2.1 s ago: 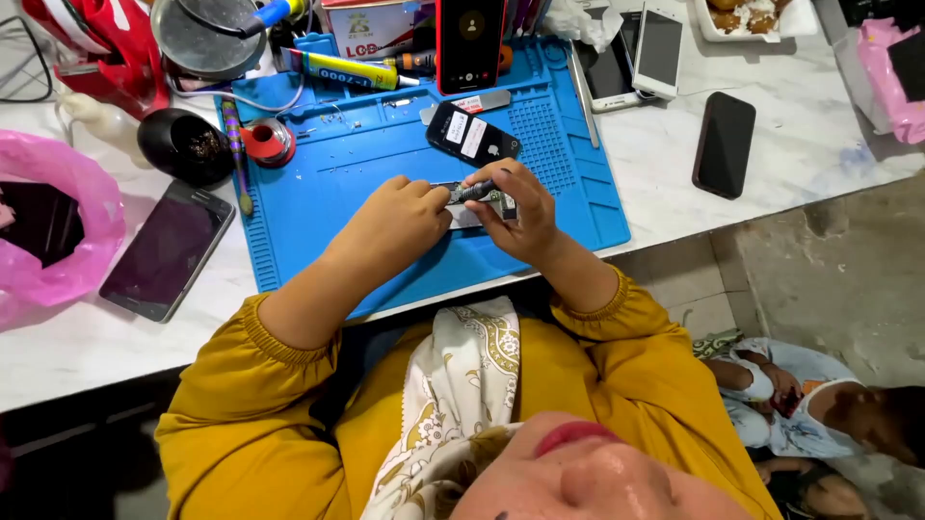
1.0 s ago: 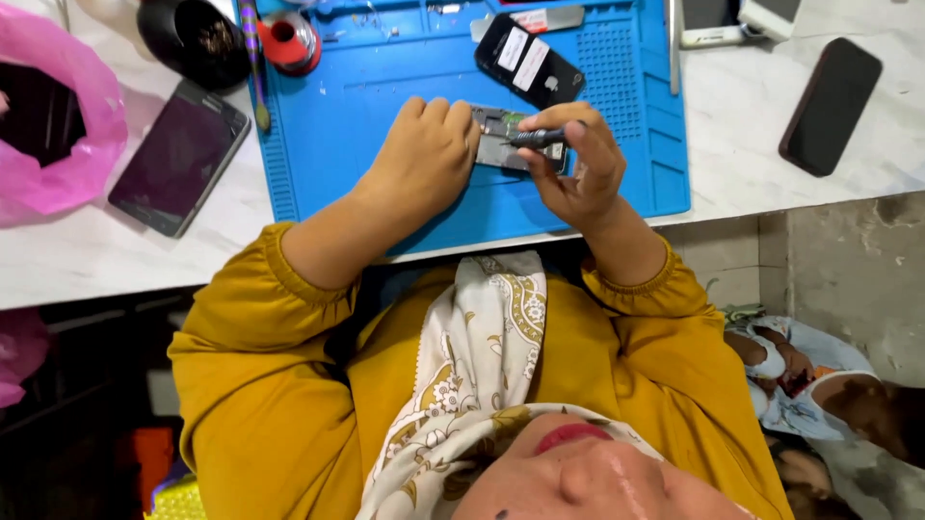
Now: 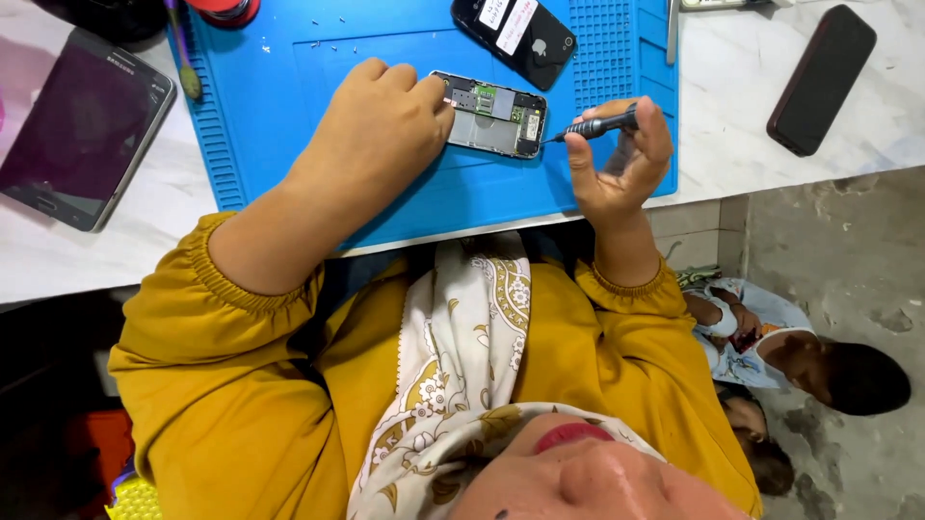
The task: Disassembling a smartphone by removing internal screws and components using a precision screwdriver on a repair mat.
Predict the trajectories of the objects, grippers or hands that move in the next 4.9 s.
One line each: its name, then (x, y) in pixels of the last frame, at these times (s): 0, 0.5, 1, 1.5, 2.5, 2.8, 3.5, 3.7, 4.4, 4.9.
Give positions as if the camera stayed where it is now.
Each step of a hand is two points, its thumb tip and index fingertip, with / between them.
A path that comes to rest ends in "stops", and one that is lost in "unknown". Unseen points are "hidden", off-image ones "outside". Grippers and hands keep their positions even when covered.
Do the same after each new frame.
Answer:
precision screwdriver: (597, 126) (586, 139) (583, 139) (584, 140) (579, 144) (572, 141) (573, 144) (572, 140) (574, 141) (580, 129)
gray metal shield plate: (461, 90) (461, 90) (450, 88) (457, 91) (438, 61) (393, 39) (369, 39) (366, 37) (391, 36) (355, 26)
left hand: (410, 107)/(417, 133) (419, 116)/(421, 138) (407, 108)/(403, 128) (418, 118)/(418, 127) (402, 102)/(409, 107) (373, 68)/(360, 79) (291, 22)/(319, 27) (301, 18)/(322, 29) (352, 39)/(365, 38) (444, 147)/(476, 56)
right hand: (577, 135)/(643, 103) (561, 149)/(619, 123) (554, 150)/(611, 126) (555, 150)/(612, 129) (550, 154)/(605, 134) (541, 150)/(588, 127) (574, 156)/(606, 124) (563, 149)/(600, 123) (558, 156)/(604, 126) (572, 141)/(615, 99)

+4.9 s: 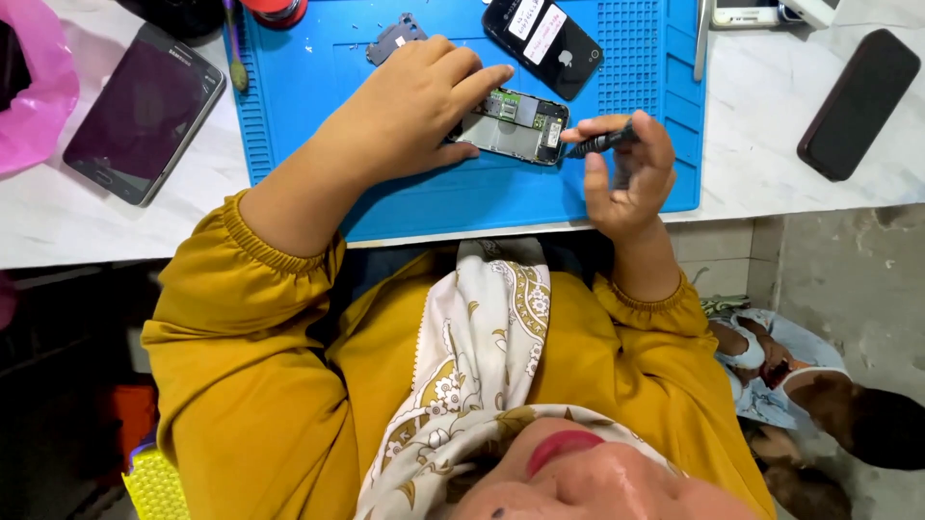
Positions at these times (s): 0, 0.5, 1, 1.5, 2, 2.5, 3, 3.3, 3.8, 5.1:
precision screwdriver: (603, 142) (592, 151) (598, 147) (593, 147) (589, 152) (596, 149) (615, 140) (630, 145) (675, 131) (695, 124)
left hand: (470, 154)/(507, 69) (470, 176)/(506, 85) (468, 176)/(510, 80) (466, 176)/(507, 83) (466, 176)/(507, 84) (466, 176)/(506, 86) (482, 173)/(502, 93) (530, 130)/(512, 139) (537, 138)/(527, 169) (547, 136)/(550, 152)
right hand: (595, 154)/(637, 114) (571, 165)/(618, 135) (597, 162)/(635, 125) (574, 153)/(619, 132) (567, 165)/(616, 138) (579, 165)/(630, 127) (590, 150)/(659, 114) (602, 149)/(681, 125) (643, 131)/(742, 107) (666, 125)/(772, 105)

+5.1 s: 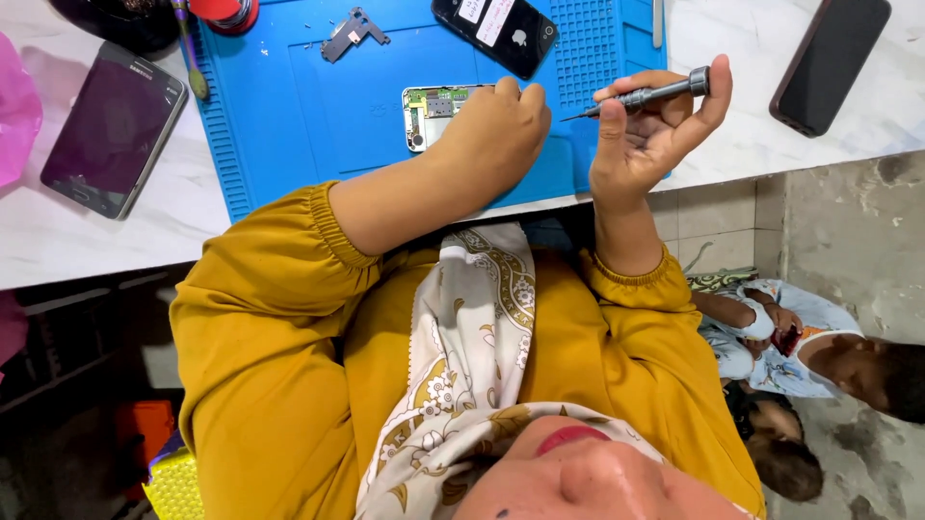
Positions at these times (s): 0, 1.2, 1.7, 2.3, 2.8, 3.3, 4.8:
left hand: (515, 122)/(520, 137) (520, 122)/(518, 138) (518, 126)/(510, 141) (521, 127)/(522, 146) (515, 121)/(516, 149) (525, 136)/(522, 157) (537, 122)/(521, 124)

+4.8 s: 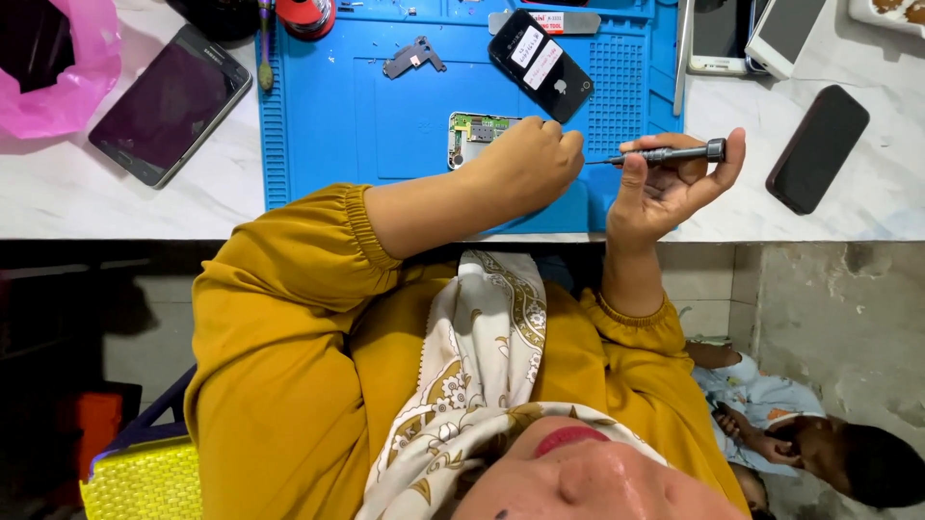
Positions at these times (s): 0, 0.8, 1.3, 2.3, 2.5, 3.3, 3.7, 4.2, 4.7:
precision screwdriver: (666, 155) (601, 162) (598, 166) (603, 162) (597, 166) (591, 169) (598, 162) (677, 171) (664, 167)
left hand: (565, 165)/(550, 165) (527, 154)/(541, 161) (540, 162)/(545, 165) (531, 124)/(536, 130) (532, 128)/(535, 132) (531, 129)/(532, 133) (533, 131)/(533, 135) (550, 168)/(547, 178) (555, 168)/(558, 175)
right hand: (637, 149)/(740, 136) (575, 175)/(643, 141) (571, 176)/(629, 149) (594, 172)/(639, 142) (584, 170)/(627, 150) (573, 178)/(623, 150) (582, 169)/(638, 139) (651, 169)/(746, 173) (635, 161)/(744, 161)

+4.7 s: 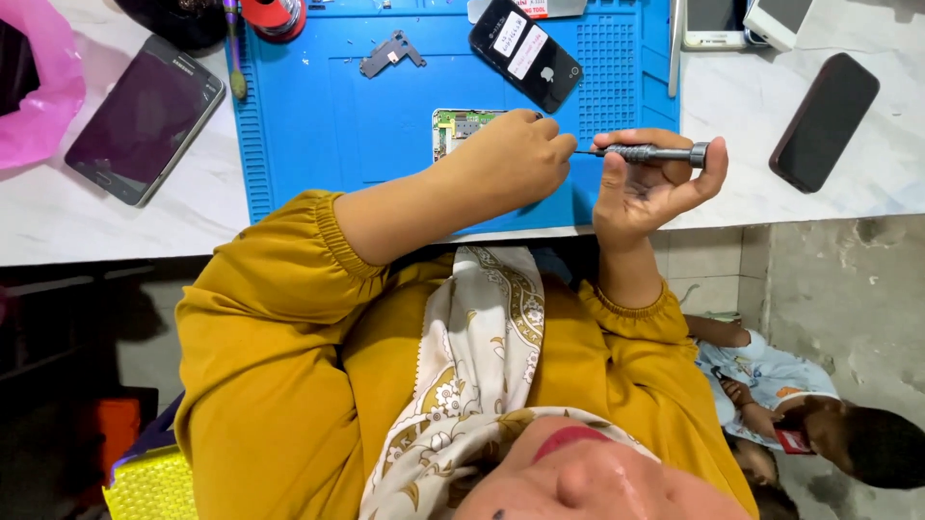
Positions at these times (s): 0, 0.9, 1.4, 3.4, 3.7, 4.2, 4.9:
precision screwdriver: (647, 153) (648, 149) (658, 154) (538, 81) (543, 96) (566, 97) (541, 127)
left hand: (538, 158)/(541, 166) (545, 155)/(544, 166) (543, 153)/(537, 173) (470, 113)/(445, 65) (478, 191)/(469, 124) (452, 180)/(449, 145) (456, 185)/(451, 145)
right hand: (618, 148)/(729, 144) (622, 147)/(720, 144) (636, 150)/(733, 152) (521, 114)/(571, 48) (520, 129)/(553, 77) (543, 132)/(583, 66) (523, 159)/(554, 104)

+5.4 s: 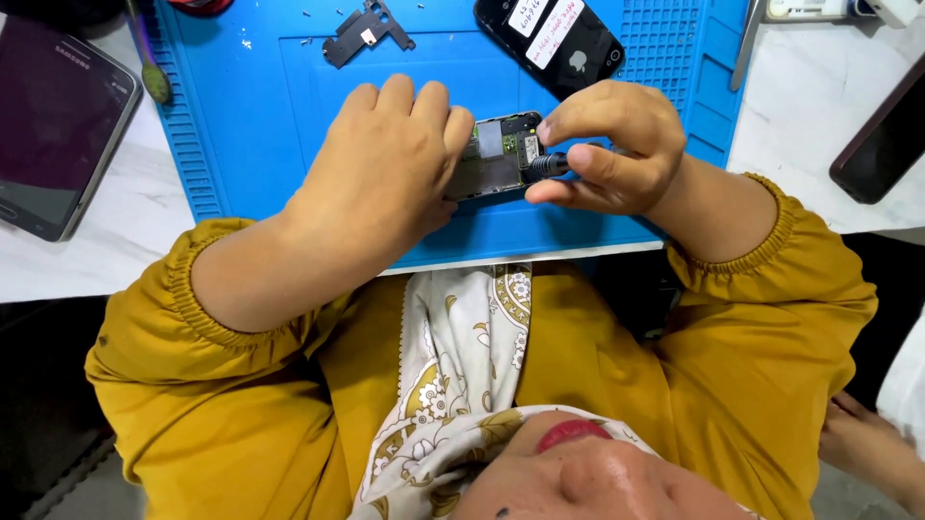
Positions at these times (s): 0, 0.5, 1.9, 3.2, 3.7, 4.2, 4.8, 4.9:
precision screwdriver: (549, 168) (538, 169) (551, 148) (551, 141) (542, 140) (609, 88) (589, 98) (581, 103)
left hand: (446, 198)/(438, 142) (445, 199)/(437, 142) (445, 201)/(437, 144) (449, 200)/(438, 144) (439, 179)/(436, 146) (508, 134)/(496, 168) (539, 148)/(512, 163) (539, 147)/(511, 163)
right hand: (530, 197)/(573, 154) (539, 192)/(549, 167) (546, 170)/(561, 124) (550, 161)/(560, 117) (542, 155)/(541, 119) (574, 112)/(645, 70) (551, 119)/(603, 83) (555, 128)/(598, 90)

